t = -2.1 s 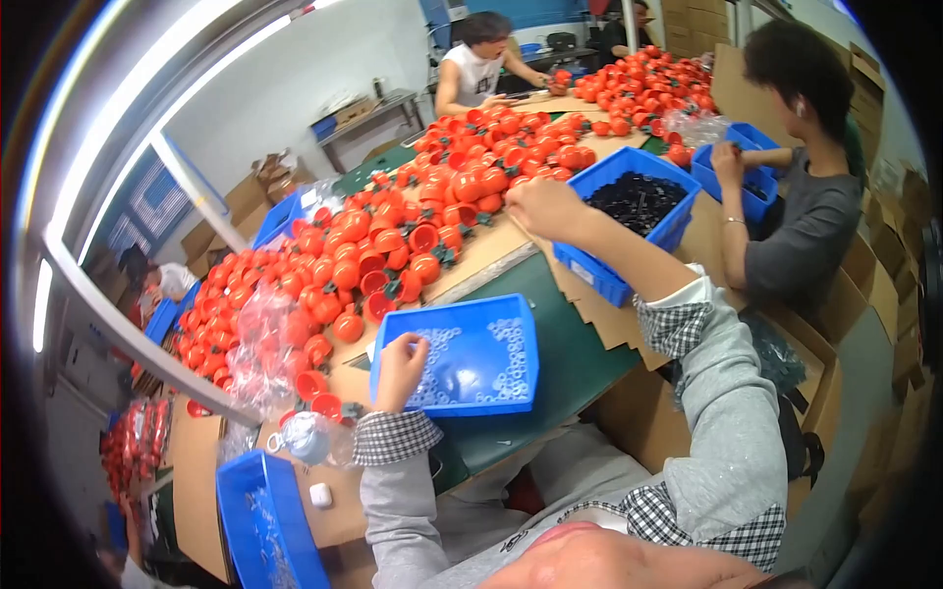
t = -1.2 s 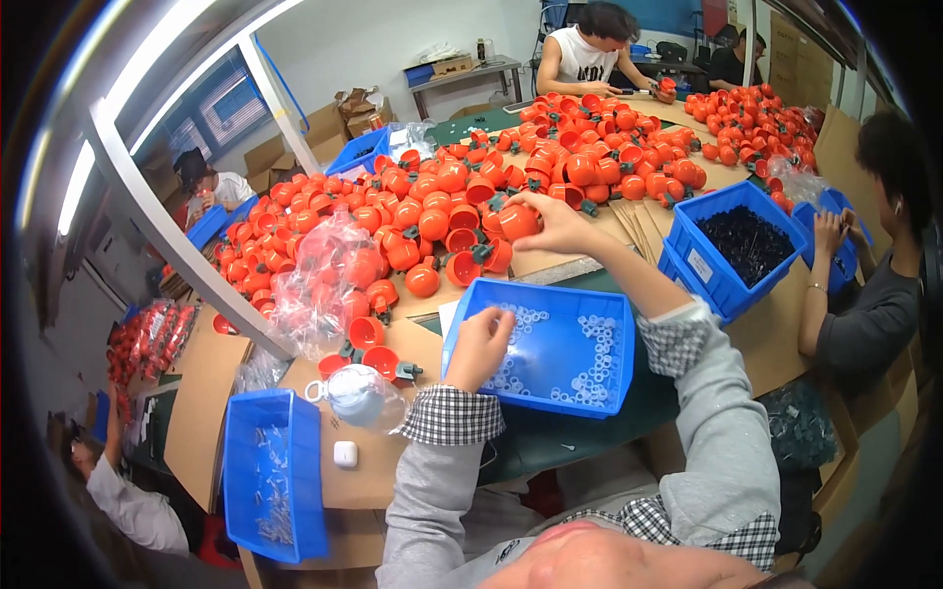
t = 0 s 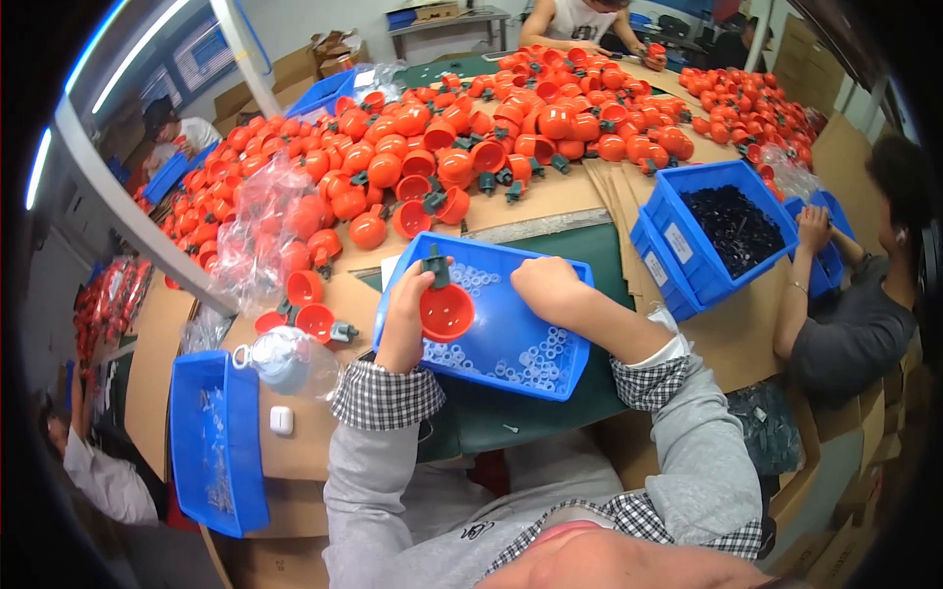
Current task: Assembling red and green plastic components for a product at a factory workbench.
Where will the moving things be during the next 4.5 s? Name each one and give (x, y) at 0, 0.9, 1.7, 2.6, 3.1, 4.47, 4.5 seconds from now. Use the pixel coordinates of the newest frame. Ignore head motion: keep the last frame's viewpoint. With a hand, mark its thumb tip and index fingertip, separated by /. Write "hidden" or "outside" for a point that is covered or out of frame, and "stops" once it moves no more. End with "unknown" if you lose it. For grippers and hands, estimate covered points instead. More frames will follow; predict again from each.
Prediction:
red plastic cup with green valve: (445, 308) (436, 314) (455, 335) (442, 331) (441, 328) (453, 313) (451, 315)
small translucent white washer: hidden hidden (469, 290) (442, 281) hidden hidden hidden
left hand: (425, 270)/(448, 262) (417, 274)/(436, 267) (457, 289)/(465, 297) (418, 278)/(452, 287) (427, 274)/(451, 279) (456, 280)/(456, 269) (459, 282)/(459, 271)
right hand: (533, 290)/(528, 290) (512, 305)/(506, 301) (469, 286)/(472, 289) (504, 237)/(507, 249) (707, 214)/(702, 203) (498, 257)/(487, 244) (484, 263)/(472, 249)

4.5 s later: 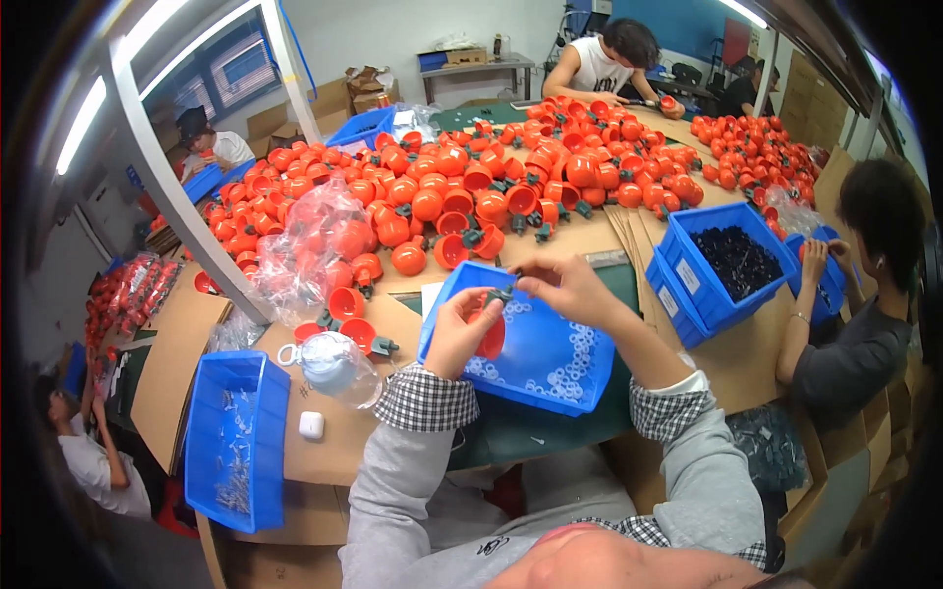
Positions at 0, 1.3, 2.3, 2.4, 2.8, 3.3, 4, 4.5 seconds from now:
red plastic cup with green valve: (489, 333) (478, 316) (469, 268) (476, 275) (468, 295) (466, 303) (470, 285) (465, 295)
small black fitting with metal pin: (519, 274) (514, 283) (532, 251) (536, 249) (516, 269) (514, 269) (520, 259) (508, 271)
left hand: (499, 303)/(498, 295) (450, 285)/(465, 284) (443, 277)/(466, 264) (447, 286)/(456, 257) (434, 277)/(459, 293) (434, 283)/(465, 303) (445, 277)/(463, 279) (423, 277)/(472, 299)
right hand: (524, 286)/(514, 274) (515, 298)/(515, 287) (528, 258)/(528, 265) (530, 257)/(530, 262) (515, 279)/(514, 272) (514, 280)/(513, 272) (516, 271)/(519, 267) (513, 278)/(510, 267)

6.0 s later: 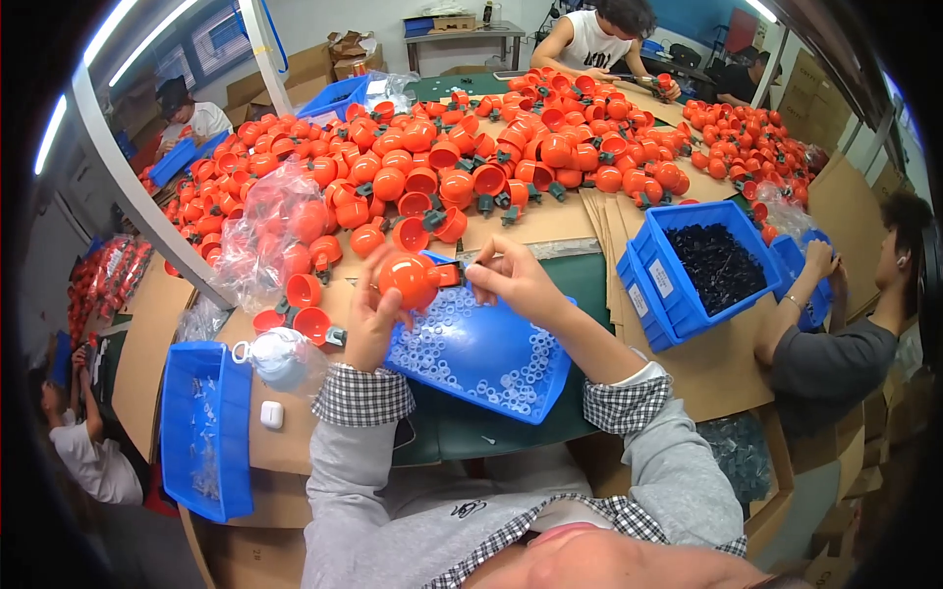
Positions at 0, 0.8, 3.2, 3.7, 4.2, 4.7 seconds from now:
red plastic cup with green valve: (411, 280) (416, 279) (430, 269) (436, 283) (426, 296) (423, 286)
left hand: (398, 288)/(394, 248) (375, 291)/(408, 259) (388, 276)/(400, 248) (424, 305)/(413, 257) (391, 275)/(427, 275) (404, 284)/(416, 256)
right hand: (470, 271)/(478, 269) (478, 255)/(483, 260) (490, 247)/(498, 253) (491, 245)/(499, 250) (477, 276)/(475, 254) (479, 265)/(483, 285)

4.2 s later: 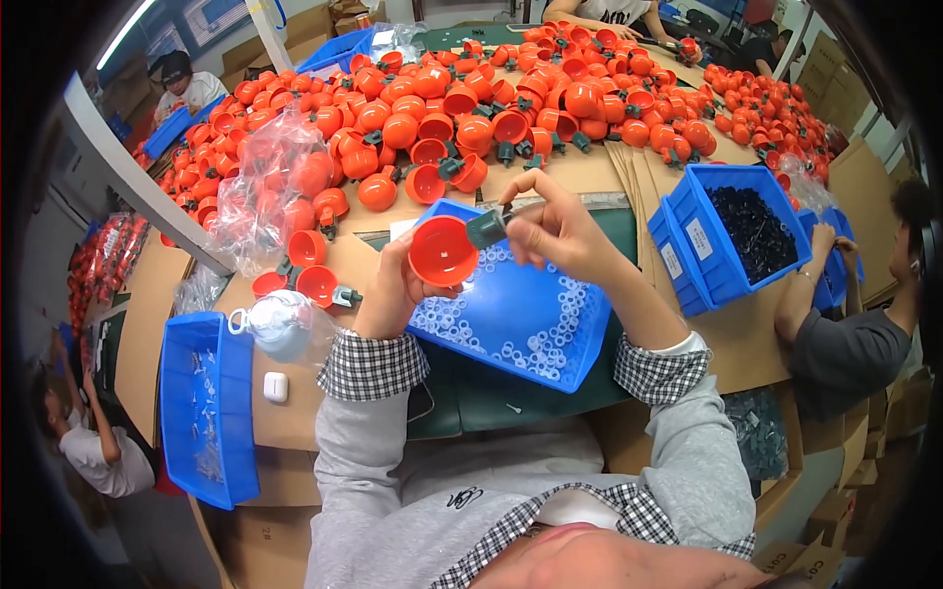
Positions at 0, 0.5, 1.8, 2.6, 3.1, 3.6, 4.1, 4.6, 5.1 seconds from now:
red plastic cup with green valve: (446, 249) (442, 237) (439, 224) (445, 238) (438, 236) (431, 239) (430, 242) (439, 259) (780, 65)
small black fitting with metal pin: (508, 212) hidden hidden hidden hidden (497, 215) (491, 223) hidden hidden
left hand: (404, 226)/(445, 225) (421, 234)/(434, 204) (422, 232)/(430, 207) (428, 248)/(430, 206) (400, 224)/(444, 225) (385, 218)/(429, 227) (389, 221)/(429, 233) (393, 225)/(434, 236) (418, 228)/(443, 238)
right hand: (507, 224)/(504, 200) (507, 213)/(511, 236) (503, 226)/(523, 243) (510, 210)/(521, 242) (507, 217)/(523, 253) (501, 229)/(511, 208) (496, 228)/(504, 223) (491, 242)/(505, 267) (787, 107)/(771, 108)

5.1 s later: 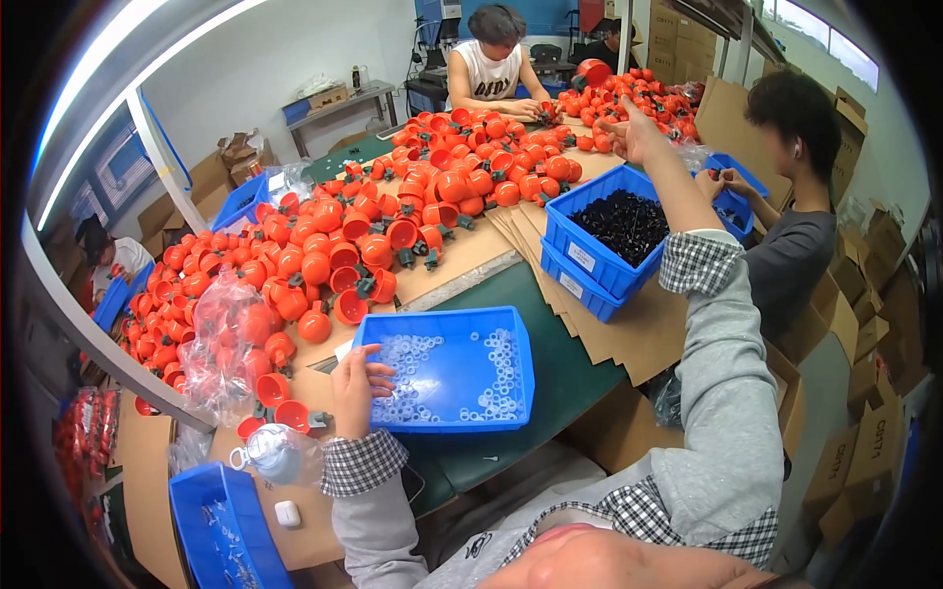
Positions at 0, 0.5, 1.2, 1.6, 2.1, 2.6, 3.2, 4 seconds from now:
red plastic cup with green valve: (380, 286) (380, 286) (369, 258) (374, 353) (383, 372) (390, 379) (396, 389) (391, 387)
left hand: (355, 346)/(378, 349) (383, 355)/(390, 353) (396, 357)/(395, 356) (338, 342)/(368, 333) (353, 346)/(375, 343) (365, 342)/(382, 345) (378, 352)/(391, 357) (362, 350)/(384, 355)
right hand: (611, 105)/(600, 114) (398, 323)/(400, 310) (360, 274)/(385, 264) (394, 385)/(391, 342) (435, 362)/(433, 353) (399, 343)/(401, 338) (390, 342)/(390, 342) (407, 329)/(403, 329)

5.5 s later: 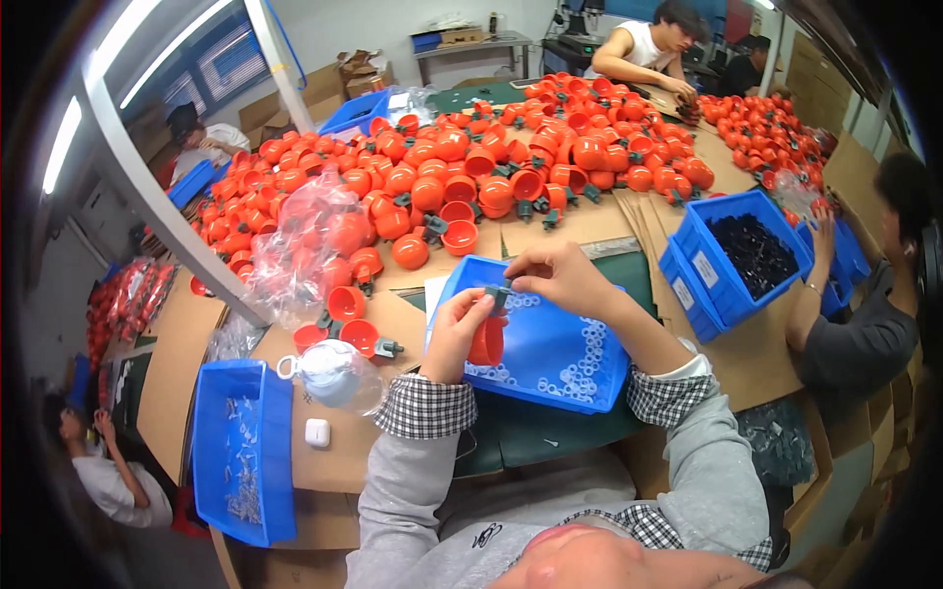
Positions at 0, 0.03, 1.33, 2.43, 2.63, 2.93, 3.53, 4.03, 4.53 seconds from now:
red plastic cup with green valve: (488, 337) (485, 339) (480, 334) (478, 326) (478, 326) (477, 325) (480, 326) (478, 324) (481, 316)
left hand: (485, 297)/(496, 299) (486, 296)/(498, 299) (498, 308)/(500, 301) (505, 315)/(501, 298) stops

